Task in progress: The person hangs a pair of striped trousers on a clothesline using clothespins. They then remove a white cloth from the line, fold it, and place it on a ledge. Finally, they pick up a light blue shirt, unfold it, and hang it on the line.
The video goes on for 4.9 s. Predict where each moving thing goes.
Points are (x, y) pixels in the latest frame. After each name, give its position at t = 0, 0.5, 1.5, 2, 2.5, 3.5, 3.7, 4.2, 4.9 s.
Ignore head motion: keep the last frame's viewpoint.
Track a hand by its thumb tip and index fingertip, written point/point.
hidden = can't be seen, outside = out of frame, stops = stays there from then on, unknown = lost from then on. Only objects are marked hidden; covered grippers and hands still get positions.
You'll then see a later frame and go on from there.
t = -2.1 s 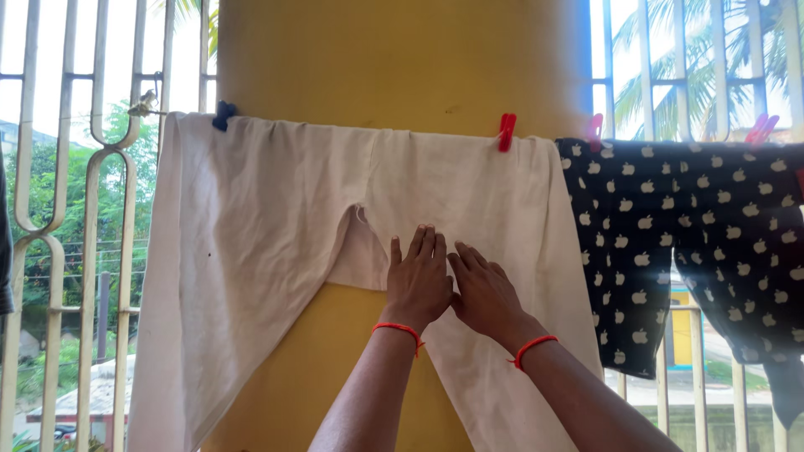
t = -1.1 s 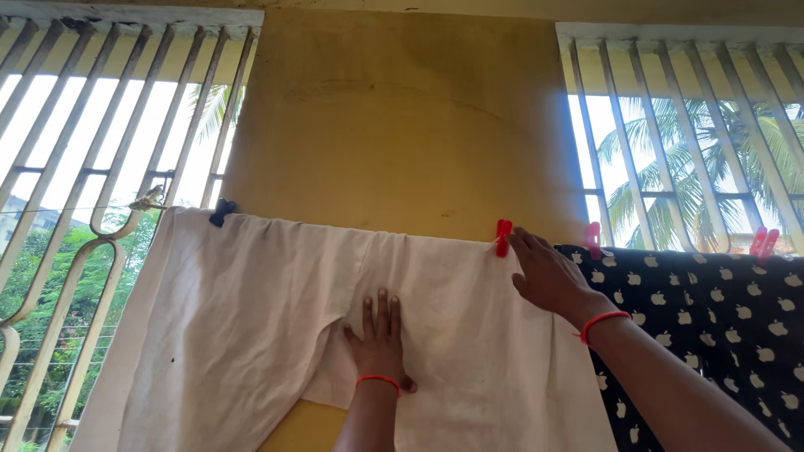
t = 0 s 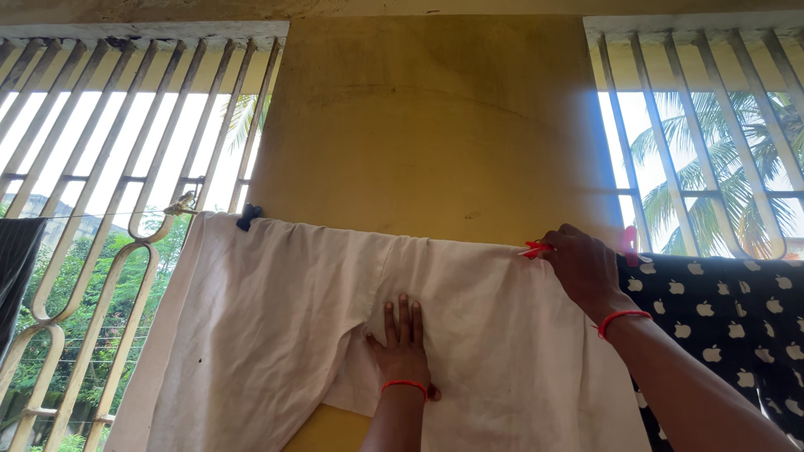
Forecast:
red clothespin: (538, 250) (484, 265) hidden hidden hidden hidden (242, 286) (250, 355) outside
dark navy clothespin: (249, 217) (249, 217) (249, 217) (249, 217) (258, 219) (262, 247) (275, 271) (276, 338) outside
left hand: (435, 402)/(414, 302) (414, 365)/(401, 302) (257, 272)/(235, 218) (269, 279)/(248, 208) (274, 284)/(247, 213) (267, 285)/(243, 223) (262, 282)/(265, 238) (276, 370)/(254, 309) outside/(244, 440)
right hand: (539, 254)/(546, 244) (496, 277)/(497, 253) (281, 237)/(288, 238) (275, 226)/(287, 208) (260, 221)/(285, 204) (281, 231)/(293, 245) (298, 260)/(306, 266) (302, 330)/(315, 333) outside

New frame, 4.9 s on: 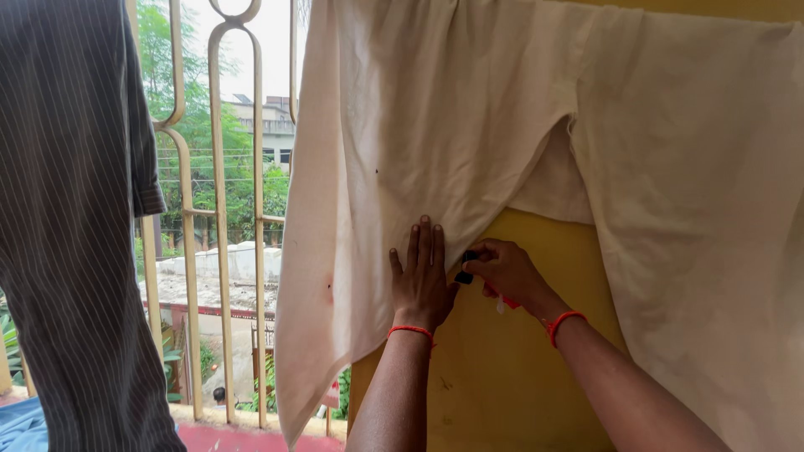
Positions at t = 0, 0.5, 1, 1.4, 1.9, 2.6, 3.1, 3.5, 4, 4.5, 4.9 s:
white trousers with pink flower print: (559, 126) (559, 126) (559, 126) (559, 126) (559, 126) (559, 126) (559, 126) (559, 126) (559, 126) (559, 126) (577, 109)
red clothespin: (506, 300) (526, 419) outside outside hidden hidden hidden hidden hidden hidden hidden
dark navy clothespin: (466, 267) (486, 384) outside outside hidden hidden outside hidden hidden hidden hidden
left hand: (457, 285)/(435, 226) (474, 397)/(478, 352) outside outside outside outside (421, 353)/(425, 324) (381, 207)/(386, 177) (396, 82)/(382, 21) (381, 55)/(353, 2) (377, 83)/(379, 43)
right hand: (465, 265)/(469, 264) (478, 383)/(480, 371) outside outside outside outside/(486, 448) (438, 346)/(429, 301) (411, 192)/(408, 141) (402, 71)/(431, 12) (422, 98)/(431, 54) (422, 111)/(427, 75)

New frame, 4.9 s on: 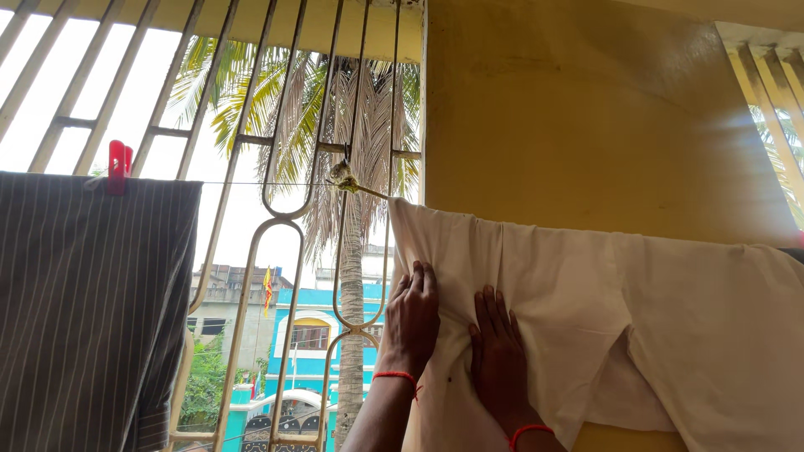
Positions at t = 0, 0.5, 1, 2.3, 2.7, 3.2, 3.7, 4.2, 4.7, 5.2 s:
white trousers with pink flower print: (603, 326) (608, 338) (632, 338) (661, 365) (652, 353) (640, 344) (664, 352) (685, 354) (671, 361) (661, 354)
left hand: (419, 297)/(423, 262) (429, 330)/(440, 299) (450, 354)/(458, 325) (487, 324)/(485, 326) (487, 341)/(484, 345) (503, 320)/(485, 319) (579, 288)/(541, 243) (594, 311)/(599, 299) (589, 372)/(601, 347) (601, 356)/(623, 299)
right hand: (475, 327)/(479, 293) (484, 359)/(485, 324) (512, 383)/(508, 344) (567, 392)/(559, 365) (500, 282)/(527, 239) (541, 275)/(525, 263) (602, 333)/(585, 320) (664, 286)/(662, 259) (630, 357)/(640, 286) (674, 368)/(657, 354)

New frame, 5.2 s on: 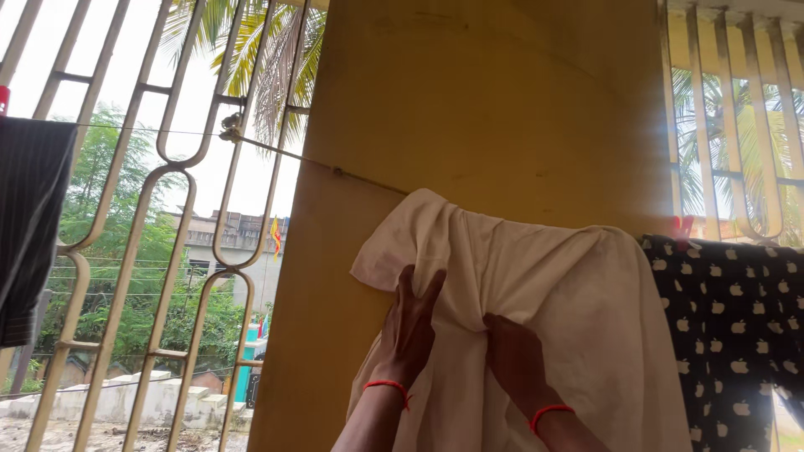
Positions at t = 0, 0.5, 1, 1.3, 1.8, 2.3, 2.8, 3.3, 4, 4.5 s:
white trousers with pink flower print: (521, 320) (534, 325) (530, 315) (527, 314) (535, 315) (540, 306) (535, 307) (535, 311) (558, 317) (560, 324)
left hand: (410, 316)/(437, 272) (490, 281)/(465, 241) (476, 289)/(468, 258) (481, 285)/(468, 263) (475, 296)/(495, 267) (491, 295)/(489, 270) (503, 293)/(474, 256) (505, 270)/(506, 258) (550, 298)/(544, 272) (544, 278)/(572, 246)
right hand: (492, 331)/(484, 319) (522, 308)/(519, 303) (538, 263)/(523, 235) (546, 260)/(538, 254) (557, 288)/(554, 286) (539, 269)/(554, 238) (545, 266)/(543, 246) (567, 270)/(569, 272) (573, 256)/(588, 228) (592, 299)/(585, 293)

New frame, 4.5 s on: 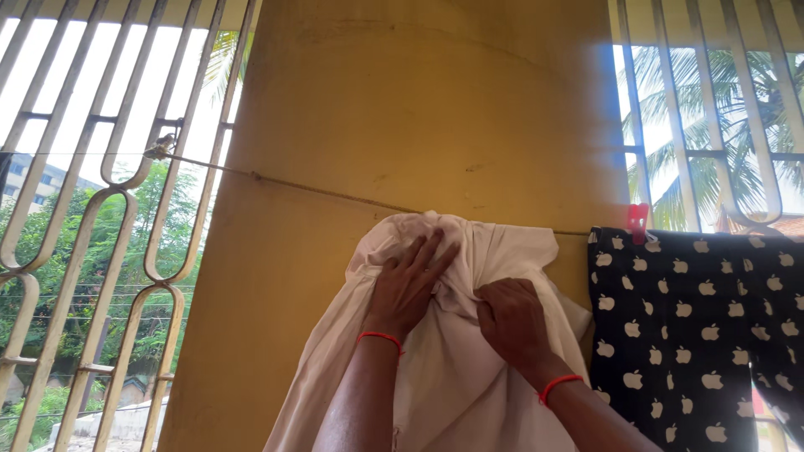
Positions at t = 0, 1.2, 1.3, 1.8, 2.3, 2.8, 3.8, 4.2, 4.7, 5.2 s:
white trousers with pink flower print: (446, 333) (451, 343) (451, 368) (447, 369) (459, 363) (395, 313) (292, 303) (131, 346) outside hidden
left hand: (433, 281)/(452, 241) (427, 321)/(418, 294) (428, 338)/(415, 314) (455, 299)/(440, 279) (450, 412)/(424, 287) outside/(379, 355) (228, 264)/(240, 235) (100, 232)/(123, 186) outside outside
right hand: (485, 302)/(479, 295) (471, 369)/(489, 286) (483, 370)/(495, 299) (434, 386)/(464, 305) (462, 320)/(477, 280) (425, 268)/(443, 226) (403, 289)/(439, 286) (319, 312)/(384, 267) outside outside

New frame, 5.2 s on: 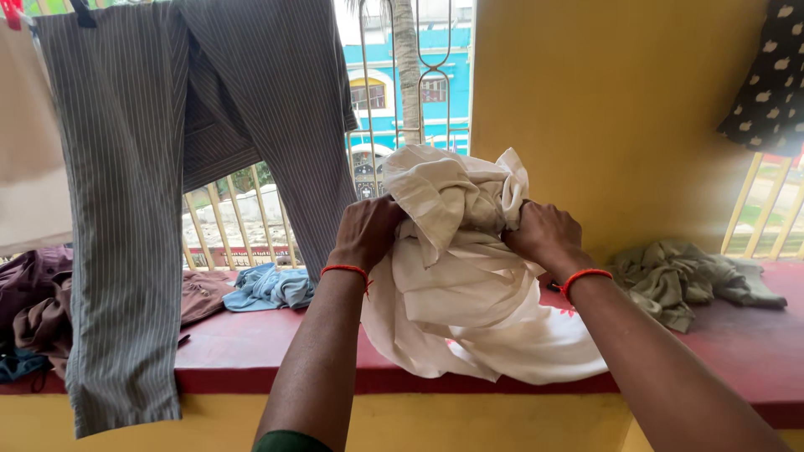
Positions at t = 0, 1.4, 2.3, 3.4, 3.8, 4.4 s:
white trousers with pink flower print: (465, 264) (476, 367) (488, 367) (481, 354) stops
left hand: (394, 216)/(403, 214) (426, 313)/(426, 297) (480, 343)/(453, 308) (360, 324)/(363, 320) (297, 329)/(300, 322) (270, 326)/(261, 298)
right hand: (505, 235)/(520, 223) (460, 328)/(466, 294) (481, 325)/(469, 305) (365, 341)/(367, 318) (315, 347)/(322, 320) (282, 327)/(284, 301)

